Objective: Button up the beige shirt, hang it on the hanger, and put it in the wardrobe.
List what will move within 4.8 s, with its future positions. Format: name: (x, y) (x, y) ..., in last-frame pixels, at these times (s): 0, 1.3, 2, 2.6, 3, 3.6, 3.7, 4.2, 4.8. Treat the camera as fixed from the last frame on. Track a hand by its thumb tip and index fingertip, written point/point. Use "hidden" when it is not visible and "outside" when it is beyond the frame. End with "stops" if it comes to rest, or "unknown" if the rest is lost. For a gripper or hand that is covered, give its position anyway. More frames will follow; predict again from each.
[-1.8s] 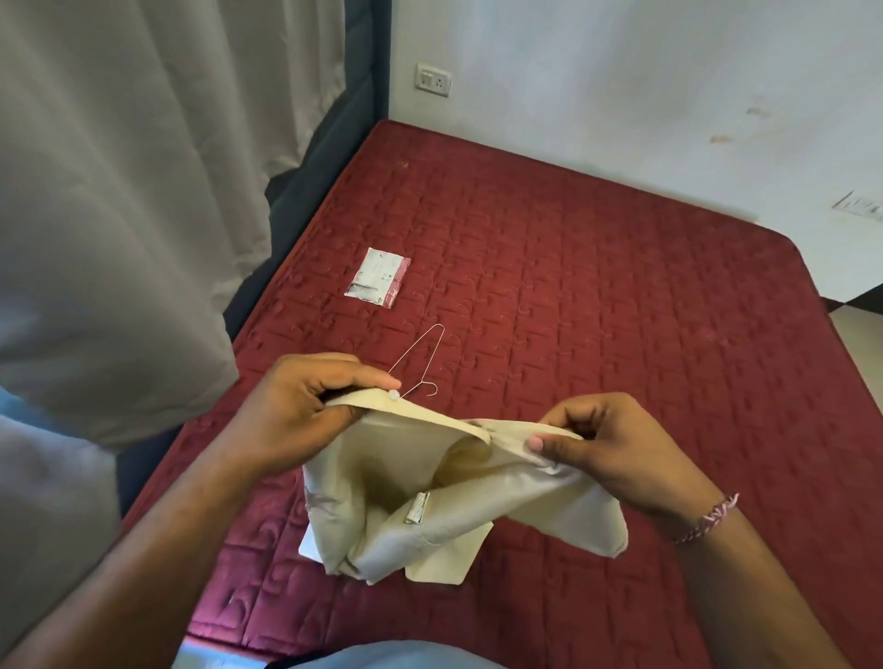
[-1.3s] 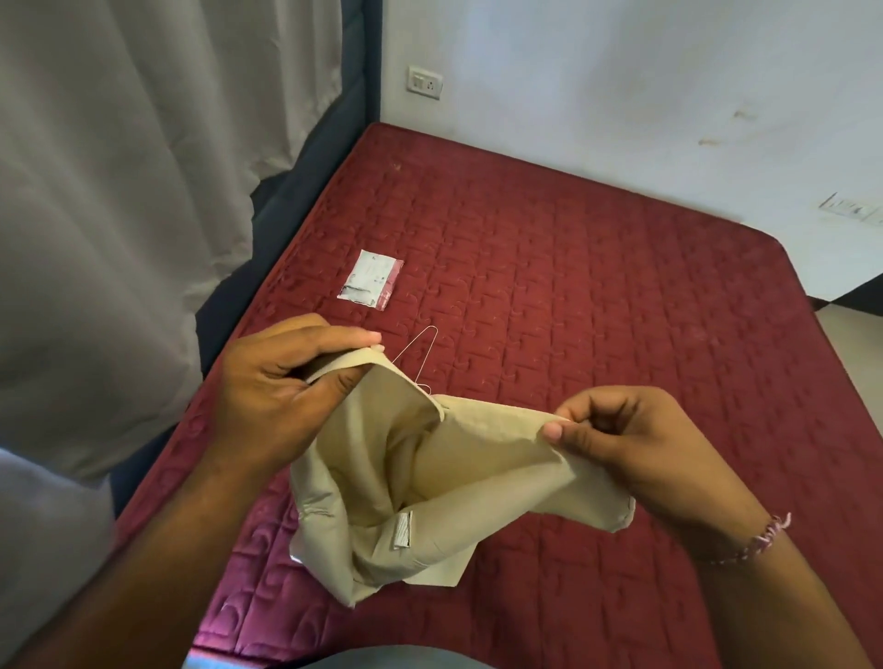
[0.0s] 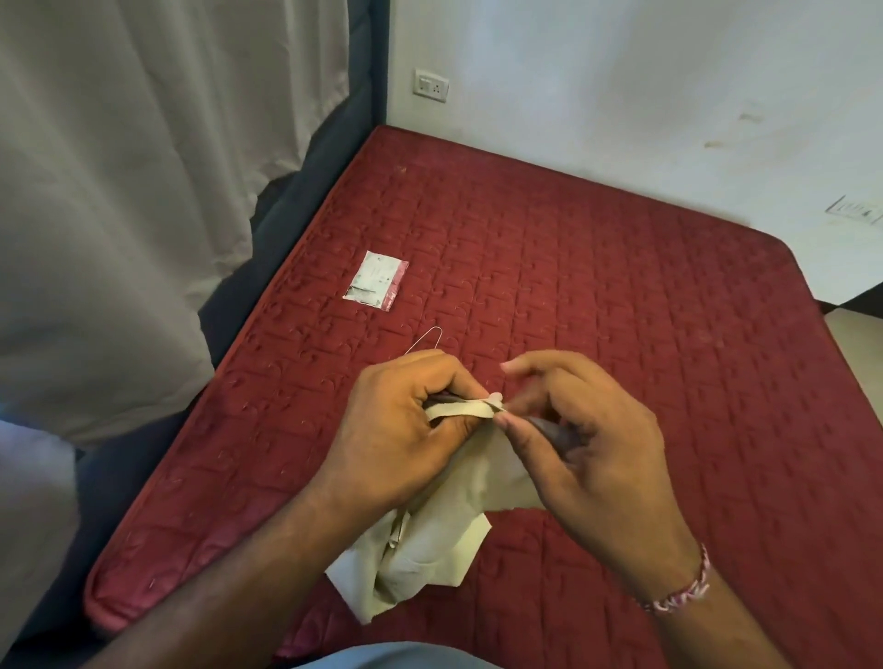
beige shirt: (435, 517) (385, 513) (389, 463) (394, 505) (399, 496) (404, 487) (404, 483) (429, 482) (490, 445)
wire hanger: (429, 339) (429, 339) (429, 339) (407, 373) (390, 363) (389, 434) (402, 420) (468, 414) (537, 337)
left hand: (490, 407)/(484, 408) (357, 499)/(350, 503) (338, 421)/(345, 422) (386, 415)/(366, 386) (343, 412)/(343, 382) (332, 431)/(330, 430) (354, 420)/(351, 420) (428, 407)/(428, 382) (443, 350)/(456, 352)
right hand: (503, 415)/(515, 417) (444, 511)/(442, 507) (443, 411)/(446, 404) (417, 456)/(431, 445) (459, 428)/(469, 424) (459, 420)/(462, 420) (456, 415)/(460, 413) (481, 405)/(481, 408) (604, 360)/(584, 367)

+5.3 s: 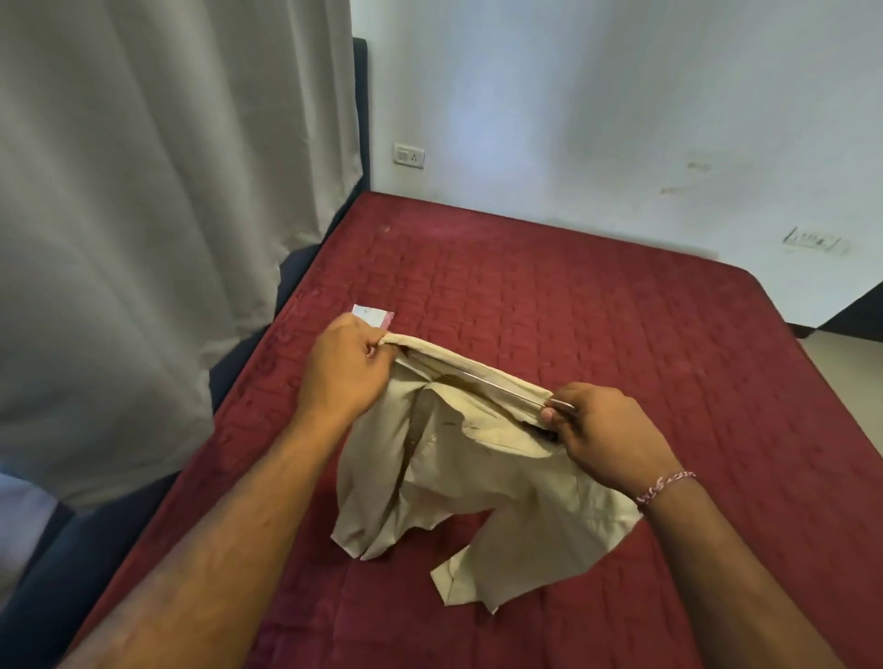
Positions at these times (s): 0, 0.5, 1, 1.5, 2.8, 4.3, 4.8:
beige shirt: (462, 462) (470, 492) (424, 482) (412, 468) (393, 475) (408, 487) (408, 493)
wire hanger: (510, 393) (502, 381) (479, 380) (440, 378) hidden hidden hidden
left hand: (389, 346)/(387, 354) (494, 407)/(478, 404) (457, 415)/(463, 401) (424, 394)/(418, 398) (399, 391)/(404, 413) (439, 406)/(444, 391) (439, 414)/(443, 407)
right hand: (545, 410)/(554, 426) (485, 379)/(483, 381) (468, 388)/(473, 389) (489, 449)/(492, 454) (408, 407)/(412, 404) (446, 407)/(451, 400) (459, 411)/(449, 406)

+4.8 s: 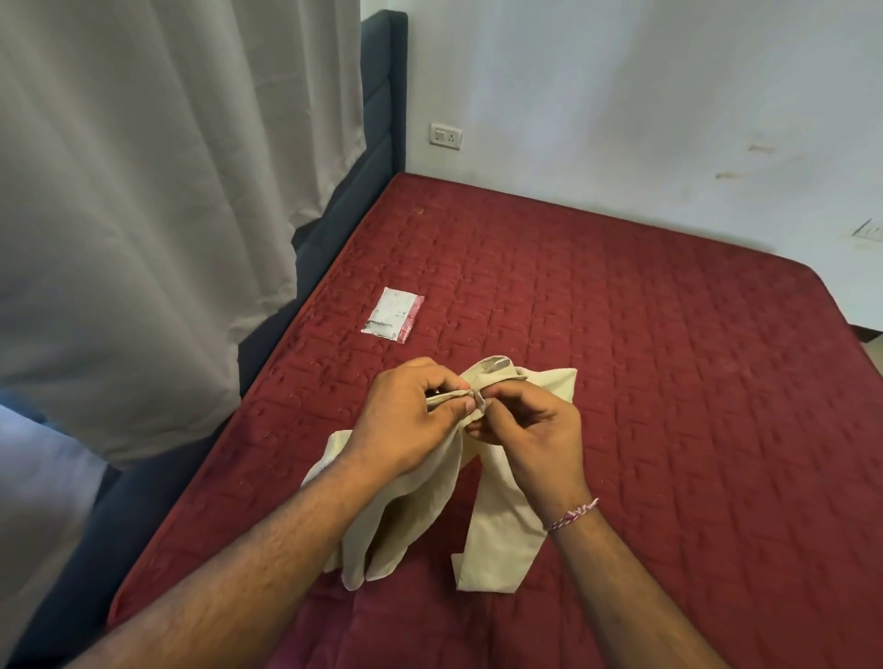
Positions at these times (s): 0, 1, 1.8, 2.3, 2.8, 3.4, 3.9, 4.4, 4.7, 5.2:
beige shirt: (435, 480) (523, 498) (597, 496) hidden hidden hidden hidden hidden hidden hidden
wire hanger: hidden (554, 378) (827, 383) hidden hidden hidden hidden hidden hidden hidden
left hand: (470, 403)/(474, 396) (507, 476)/(509, 448) (864, 334)/(844, 363) unknown
right hand: (490, 401)/(480, 395) (588, 352)/(583, 366) outside unknown

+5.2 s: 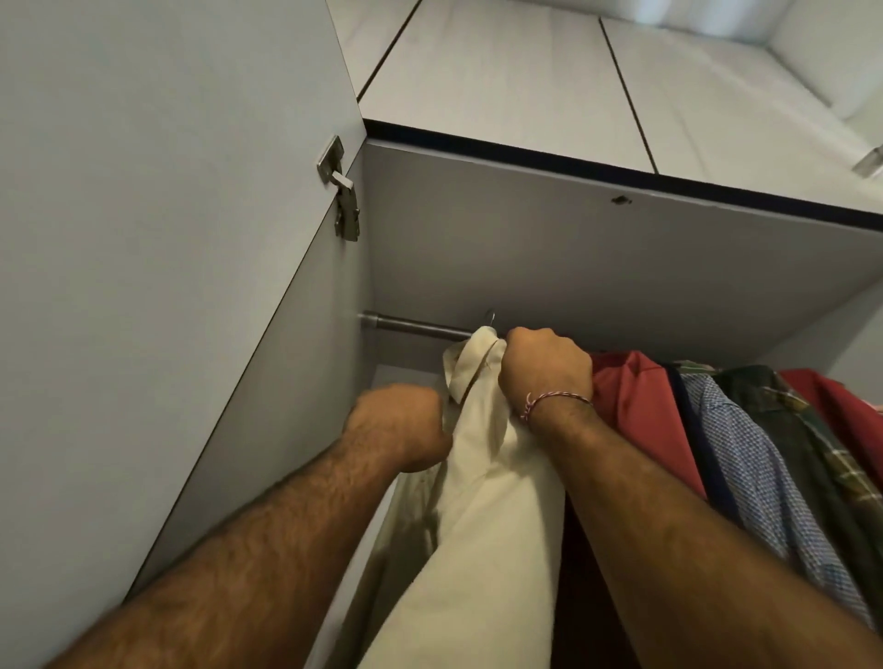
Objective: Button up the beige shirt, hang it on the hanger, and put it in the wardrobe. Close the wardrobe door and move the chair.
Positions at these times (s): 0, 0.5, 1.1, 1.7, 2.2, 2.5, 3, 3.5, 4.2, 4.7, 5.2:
beige shirt: (476, 531) (467, 547) outside hidden hidden hidden hidden hidden hidden hidden hidden
left hand: (447, 436)/(426, 436) (460, 432)/(437, 438) (530, 647)/(517, 542) unknown
right hand: (525, 344)/(516, 349) (510, 354)/(508, 354) (603, 647)/(596, 514) unknown

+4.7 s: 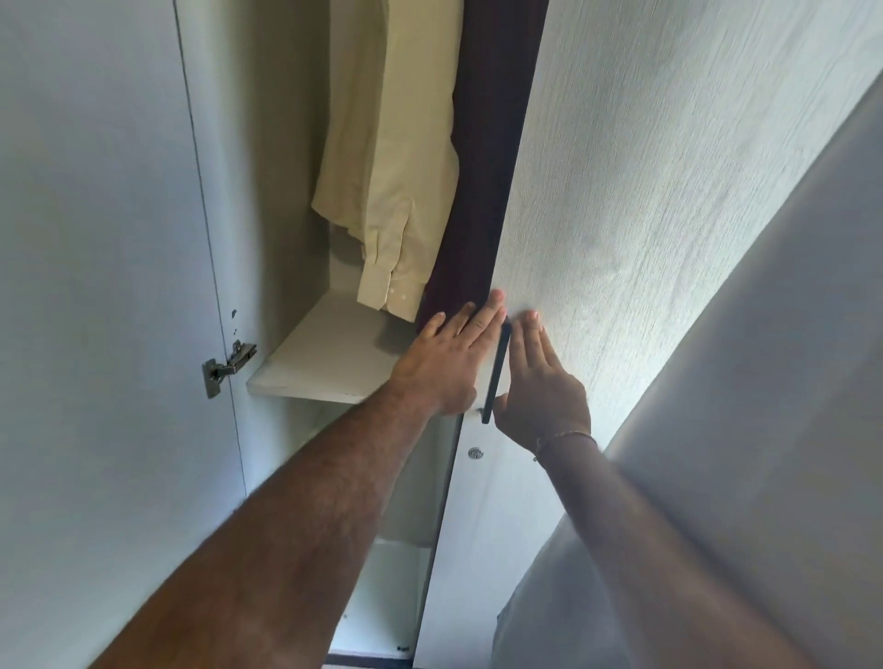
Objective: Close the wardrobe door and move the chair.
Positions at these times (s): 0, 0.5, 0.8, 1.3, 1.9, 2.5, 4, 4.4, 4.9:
light wood wardrobe door with keyhole: (607, 262) (514, 398) stops
light wood wardrobe door with bolt: (97, 303) (97, 303) (97, 303) outside (304, 191) (349, 209) (169, 567) stops
left hand: (462, 375)/(498, 306) (284, 397)/(292, 305) outside unknown
right hand: (503, 405)/(526, 330) (362, 413)/(384, 323) (52, 400)/(66, 277) outside (424, 412)/(421, 307) (466, 328)/(476, 259) outside outside outside

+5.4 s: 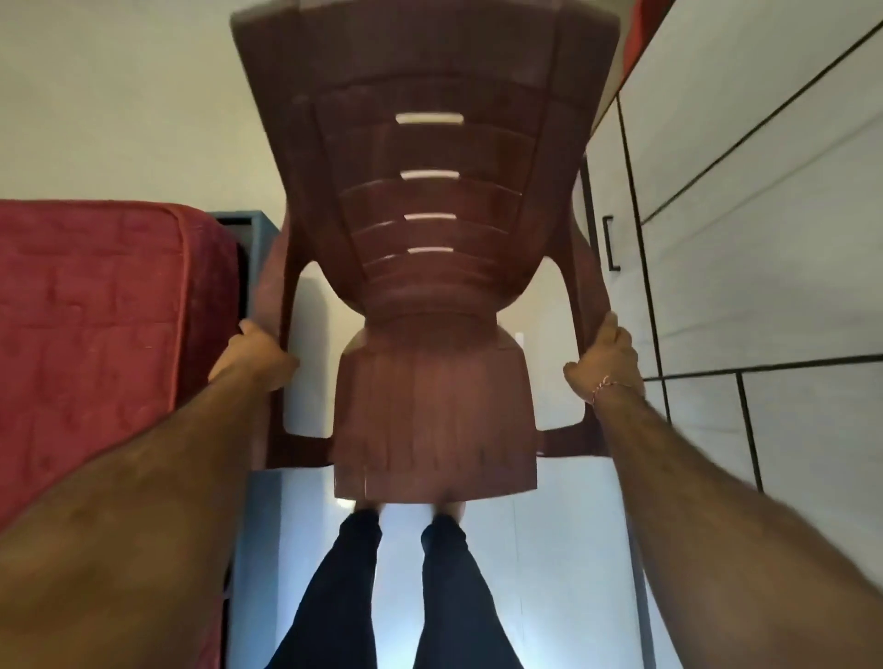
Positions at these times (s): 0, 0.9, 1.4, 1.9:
brown plastic chair: (430, 310) (585, 485) outside outside
left hand: (291, 360)/(244, 331) (413, 402)/(415, 355) outside outside
right hand: (568, 366)/(613, 319) outside outside outside

